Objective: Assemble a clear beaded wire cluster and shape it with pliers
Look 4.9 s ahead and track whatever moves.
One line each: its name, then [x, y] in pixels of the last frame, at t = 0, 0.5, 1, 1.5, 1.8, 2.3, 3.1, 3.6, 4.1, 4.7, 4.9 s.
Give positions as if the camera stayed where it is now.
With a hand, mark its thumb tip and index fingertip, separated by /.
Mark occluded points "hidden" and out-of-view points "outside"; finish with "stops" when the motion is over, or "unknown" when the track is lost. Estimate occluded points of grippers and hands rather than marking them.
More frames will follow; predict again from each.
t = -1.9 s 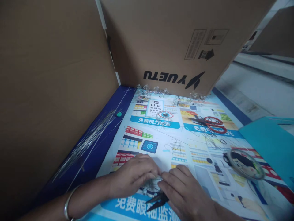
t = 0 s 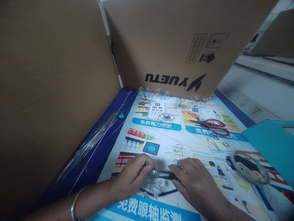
right hand: [173, 175]/[170, 170] [176, 173]/[172, 167] [175, 175]/[173, 170] [177, 172]/[173, 168] [178, 171]/[173, 168] [177, 172]/[174, 168] [176, 171]/[172, 167] [175, 170]/[172, 167] [172, 175]/[174, 174] [171, 174]/[175, 176] [171, 175]/[176, 177]

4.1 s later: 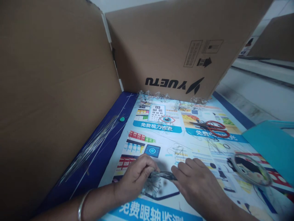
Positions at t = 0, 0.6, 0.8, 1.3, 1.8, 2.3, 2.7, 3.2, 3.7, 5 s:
right hand: [174, 177]/[176, 177] [173, 176]/[176, 179] [172, 177]/[177, 180] [173, 179]/[177, 182] [172, 178]/[177, 182] [173, 180]/[176, 182] [173, 179]/[176, 181] [174, 182]/[176, 180] [174, 175]/[174, 175] [171, 168]/[171, 170]

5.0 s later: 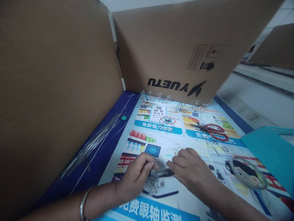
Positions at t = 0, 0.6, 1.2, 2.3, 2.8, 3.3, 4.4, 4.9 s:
needle-nose pliers with yellow-black handles: [169, 173] [169, 169] [171, 174] [174, 179] [168, 168] [164, 167] [166, 168] [168, 169]
clear beaded wire cluster: [152, 184] [153, 185] [149, 177] [148, 181] [152, 180] [153, 180] [154, 183] [155, 183]
left hand: [152, 162]/[156, 169] [152, 160]/[155, 167] [148, 153]/[148, 154] [150, 156]/[149, 156] [152, 152]/[150, 153] [153, 154]/[152, 155] [156, 162]/[157, 168] [155, 163]/[156, 167]
right hand: [172, 168]/[171, 170] [171, 167]/[172, 168] [168, 178]/[168, 175] [171, 184]/[172, 183] [161, 172]/[162, 172] [159, 170]/[162, 177] [161, 170]/[166, 176] [162, 171]/[169, 180]

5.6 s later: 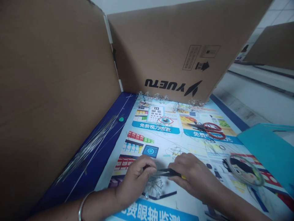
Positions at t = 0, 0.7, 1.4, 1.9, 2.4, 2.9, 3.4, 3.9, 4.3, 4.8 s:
left hand: [154, 167]/[155, 172] [155, 167]/[155, 173] [155, 168]/[154, 174] [155, 168]/[154, 173] [156, 168]/[155, 174] [156, 168]/[155, 174] [155, 169]/[157, 170] [138, 166]/[145, 168] [143, 168]/[150, 169] [146, 171]/[151, 175]

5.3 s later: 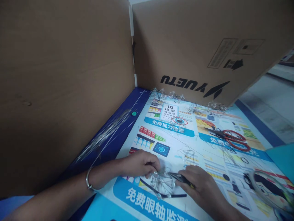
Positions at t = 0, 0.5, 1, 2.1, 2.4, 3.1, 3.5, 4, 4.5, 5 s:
left hand: [154, 170]/[159, 174] [153, 173]/[157, 172] [149, 176]/[157, 174] [149, 169]/[151, 165] [148, 167]/[150, 162] [152, 161]/[150, 159] [154, 161]/[151, 160] [160, 169]/[153, 166] [157, 167]/[153, 167] [157, 174]/[161, 170]

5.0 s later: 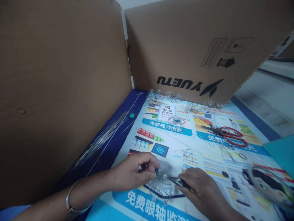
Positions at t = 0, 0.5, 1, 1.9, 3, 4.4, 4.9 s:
needle-nose pliers with yellow-black handles: [182, 183] [181, 183] [180, 182] [184, 176] [179, 181] [207, 157] [208, 158]
clear beaded wire cluster: [160, 186] [163, 188] [164, 188] [165, 185] [170, 187] [159, 170] [159, 170]
left hand: [155, 175]/[158, 171] [158, 182]/[166, 178] [160, 189]/[163, 184] [161, 188]/[162, 183] [165, 200]/[168, 194] [152, 163]/[157, 167] [152, 162]/[155, 166]
right hand: [178, 185]/[178, 181] [180, 183]/[179, 181] [180, 181]/[178, 180] [182, 177]/[181, 175] [188, 179]/[183, 178] [208, 158]/[213, 162] [210, 160]/[215, 164]

